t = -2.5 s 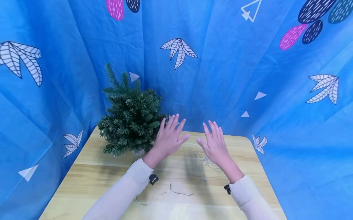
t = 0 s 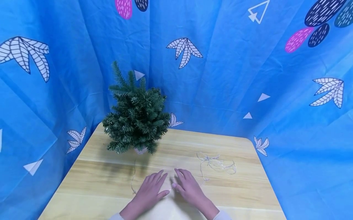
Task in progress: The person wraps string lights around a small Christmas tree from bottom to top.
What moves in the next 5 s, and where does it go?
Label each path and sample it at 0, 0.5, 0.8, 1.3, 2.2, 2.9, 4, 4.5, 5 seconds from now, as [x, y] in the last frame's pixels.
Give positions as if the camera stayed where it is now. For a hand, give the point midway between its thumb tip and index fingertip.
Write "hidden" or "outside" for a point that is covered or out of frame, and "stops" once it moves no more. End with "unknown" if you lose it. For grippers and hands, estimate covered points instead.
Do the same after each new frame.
white string lights: [203, 171] [202, 172] [202, 173] [202, 174] [202, 173] [203, 167] [177, 162] [167, 166] [163, 166]
left hand: [165, 183] [157, 198] [157, 199] [159, 200] [165, 189] [156, 183] [118, 163] [102, 154] [99, 148]
right hand: [172, 177] [164, 194] [163, 197] [166, 200] [166, 188] [175, 176] [182, 164] [168, 170] [161, 168]

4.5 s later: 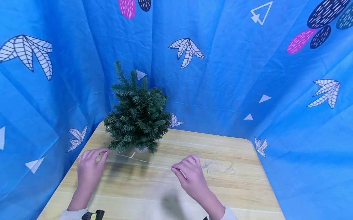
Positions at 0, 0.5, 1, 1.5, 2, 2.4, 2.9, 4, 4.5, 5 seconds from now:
white string lights: [168, 166] [164, 166] [166, 162] [175, 152] [181, 147] [183, 146] [185, 146] [193, 144] [199, 141] [200, 145]
left hand: [103, 153] [100, 147] [104, 141] [110, 141] [112, 143] [138, 148] [179, 147] [183, 139] [178, 132] [177, 125]
right hand: [169, 169] [162, 168] [164, 165] [177, 155] [185, 149] [187, 148] [186, 148] [196, 149] [207, 148] [209, 159]

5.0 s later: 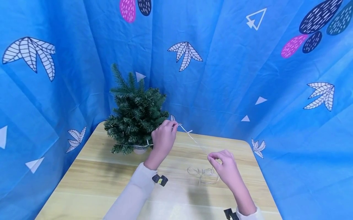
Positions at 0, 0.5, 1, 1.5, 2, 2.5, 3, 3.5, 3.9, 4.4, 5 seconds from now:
white string lights: [199, 145] [202, 147] [199, 144] [199, 142] [201, 134] [199, 131] [196, 130] [195, 130] [192, 128] [186, 125] [182, 123]
left hand: [176, 125] [184, 133] [199, 139] [197, 131] [197, 116] [194, 103] [190, 88] [184, 83] [180, 77] [167, 79] [156, 87]
right hand: [207, 158] [204, 149] [198, 142] [196, 141] [197, 141] [195, 143] [192, 146] [192, 148] [190, 150] [188, 150] [185, 152]

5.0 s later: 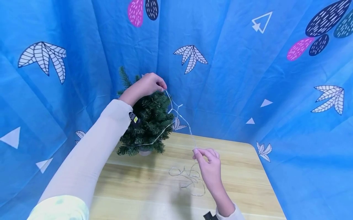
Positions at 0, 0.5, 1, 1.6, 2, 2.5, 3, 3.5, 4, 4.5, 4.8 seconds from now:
white string lights: [189, 125] [189, 125] [189, 125] [190, 126] [189, 129] [191, 136] [192, 128] [191, 125] [191, 122] stops
left hand: [162, 89] [162, 90] [183, 115] [193, 140] [190, 142] [186, 134] [186, 111] [183, 96] [182, 86] [181, 78] [180, 71]

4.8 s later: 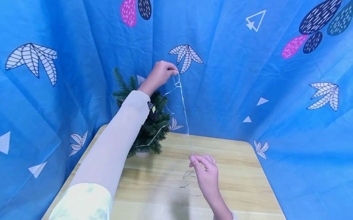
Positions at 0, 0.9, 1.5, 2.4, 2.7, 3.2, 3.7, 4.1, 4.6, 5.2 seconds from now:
white string lights: [186, 121] [188, 115] [188, 111] [167, 109] [161, 108] [152, 109] [147, 114] [141, 120] [142, 127] [140, 136]
left hand: [175, 71] [181, 49] [180, 41] [139, 46] [129, 48] [116, 52] [104, 62] [97, 69] [96, 82] [92, 103]
right hand: [188, 162] [187, 162] [186, 162] [186, 166] [185, 167] [185, 168] [184, 168] [183, 171] [185, 173] [189, 176]

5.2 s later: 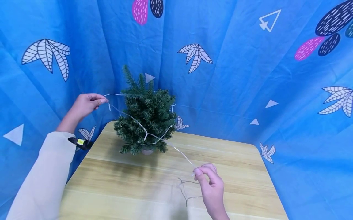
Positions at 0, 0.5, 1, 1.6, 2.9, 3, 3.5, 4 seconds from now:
white string lights: [147, 133] [156, 138] [161, 140] [162, 142] [159, 139] [159, 137] [164, 129] [167, 126]
left hand: [102, 99] [105, 107] [114, 114] [126, 118] [196, 151] [196, 150] [198, 136] [205, 128]
right hand: [194, 175] [212, 173] [224, 173] [219, 172] [208, 174] [208, 175] [208, 177] [203, 176]

